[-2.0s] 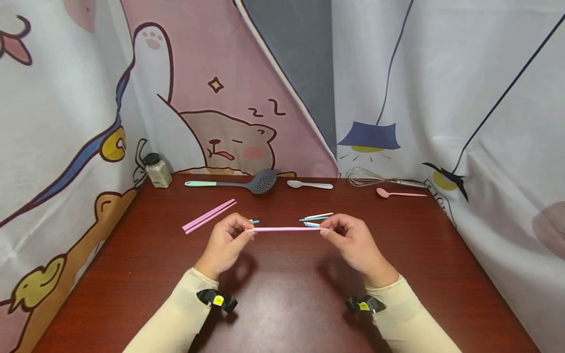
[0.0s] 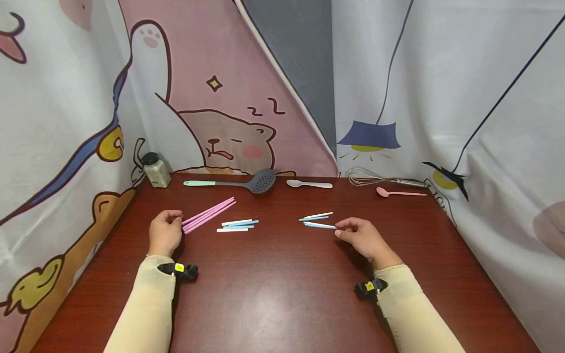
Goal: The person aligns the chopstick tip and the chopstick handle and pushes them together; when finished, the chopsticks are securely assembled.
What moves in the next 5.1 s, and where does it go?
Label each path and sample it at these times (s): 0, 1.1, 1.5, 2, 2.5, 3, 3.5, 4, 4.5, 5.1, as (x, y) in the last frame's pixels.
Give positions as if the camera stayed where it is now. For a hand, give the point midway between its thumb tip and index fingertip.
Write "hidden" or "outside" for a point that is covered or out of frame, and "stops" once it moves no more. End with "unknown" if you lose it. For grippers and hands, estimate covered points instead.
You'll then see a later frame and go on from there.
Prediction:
white chopstick handle: (232, 230) (232, 230) (232, 230) (234, 232) (234, 234) (235, 235) (237, 236) (259, 231) (266, 232) (268, 231)
white chopstick tip: (320, 225) (320, 225) (320, 225) (321, 227) (320, 233) (321, 236) (321, 232) (308, 229) stops
left hand: (184, 216) (232, 227) (234, 229) (231, 231) (231, 235) (230, 237) (233, 239) (253, 236) (259, 238) (260, 236)
right hand: (342, 230) (338, 232) (336, 230) (336, 235) (339, 240) (342, 242) (341, 239) (332, 235) stops

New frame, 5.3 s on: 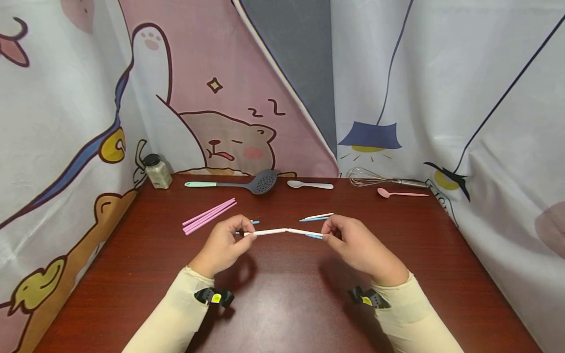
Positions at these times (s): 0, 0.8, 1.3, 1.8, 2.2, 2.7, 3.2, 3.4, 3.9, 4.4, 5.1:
white chopstick handle: (268, 231) (269, 237) (269, 228) (268, 226) (267, 225) (268, 229) (264, 224) (246, 213) (210, 215) (207, 222) (205, 225)
white chopstick tip: (307, 232) (309, 237) (310, 227) (309, 224) (308, 223) (308, 228) (303, 224) (284, 208) (237, 204) (231, 208) (230, 209)
left hand: (260, 236) (262, 239) (259, 230) (258, 228) (258, 229) (260, 230) (251, 225) (236, 217) (205, 218) (201, 228) (200, 232)
right hand: (331, 238) (333, 239) (329, 230) (330, 225) (329, 224) (323, 228) (323, 224) (325, 219) (333, 213) (335, 215) (341, 216)

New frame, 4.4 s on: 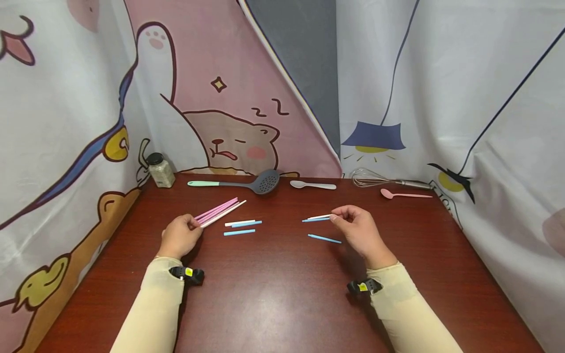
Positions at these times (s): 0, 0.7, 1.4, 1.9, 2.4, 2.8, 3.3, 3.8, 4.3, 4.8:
white chopstick handle: (240, 223) (240, 223) (240, 223) (240, 223) (241, 223) (238, 221) (248, 215) (267, 225) stops
white chopstick tip: (320, 217) (320, 217) (320, 217) (320, 217) (323, 216) (322, 217) (323, 211) (312, 222) stops
left hand: (204, 228) (202, 232) (207, 228) (233, 222) (234, 226) (230, 225) (240, 222) (257, 231) stops
right hand: (338, 215) (344, 216) (347, 215) (343, 210) (341, 215) (342, 218) (342, 216) (333, 225) stops

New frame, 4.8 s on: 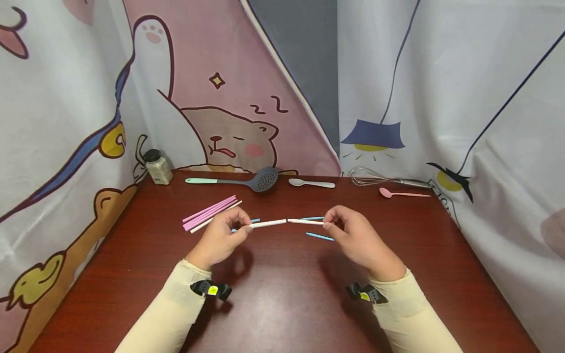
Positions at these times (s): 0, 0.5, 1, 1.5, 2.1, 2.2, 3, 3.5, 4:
white chopstick handle: (267, 224) (270, 224) (270, 223) (268, 222) (268, 221) (267, 221) (272, 221) (256, 215) (235, 206)
white chopstick tip: (307, 223) (309, 224) (310, 220) (309, 219) (307, 219) (306, 219) (309, 218) (294, 209) (265, 193)
left hand: (257, 228) (257, 228) (258, 226) (258, 224) (257, 223) (257, 223) (259, 225) (246, 220) (224, 214)
right hand: (331, 226) (330, 227) (328, 223) (328, 220) (326, 221) (326, 221) (328, 218) (326, 215) (329, 213)

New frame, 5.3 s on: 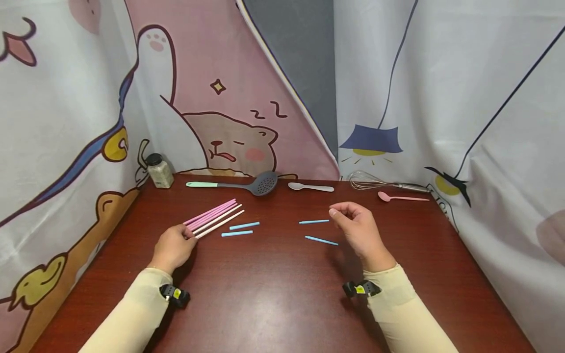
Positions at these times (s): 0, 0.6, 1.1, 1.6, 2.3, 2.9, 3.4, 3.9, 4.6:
blue chopstick handle: (237, 233) (237, 233) (237, 233) (243, 233) (266, 234) (296, 216) (289, 213) stops
blue chopstick tip: (321, 240) (321, 240) (321, 240) (322, 240) (318, 243) (318, 220) stops
left hand: (198, 240) (196, 240) (225, 233) (234, 236) (251, 237) (273, 222) stops
right hand: (338, 210) (337, 211) (335, 219) (335, 247) (339, 247) (339, 226) stops

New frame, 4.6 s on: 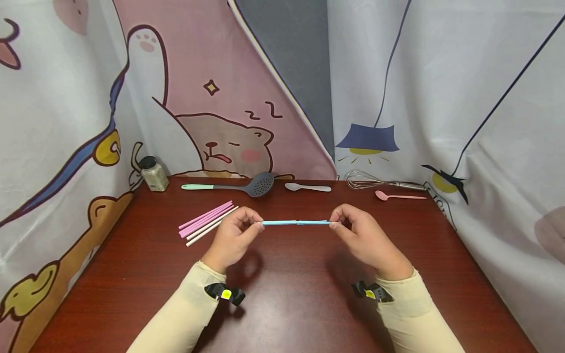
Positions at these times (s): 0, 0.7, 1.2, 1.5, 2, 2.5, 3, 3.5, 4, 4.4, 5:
blue chopstick handle: (277, 223) (278, 220) (277, 220) (277, 221) (247, 216) (198, 206) (179, 212) (184, 215) (189, 216) stops
blue chopstick tip: (315, 223) (318, 218) (315, 219) (315, 220) (285, 212) (230, 195) (209, 200) (213, 205) stops
left hand: (268, 225) (267, 221) (267, 221) (266, 222) (238, 218) (192, 210) (174, 215) (178, 219) (182, 221) (196, 215) (237, 231)
right hand: (338, 226) (337, 221) (334, 220) (329, 221) (329, 217) (328, 213) (328, 221) stops

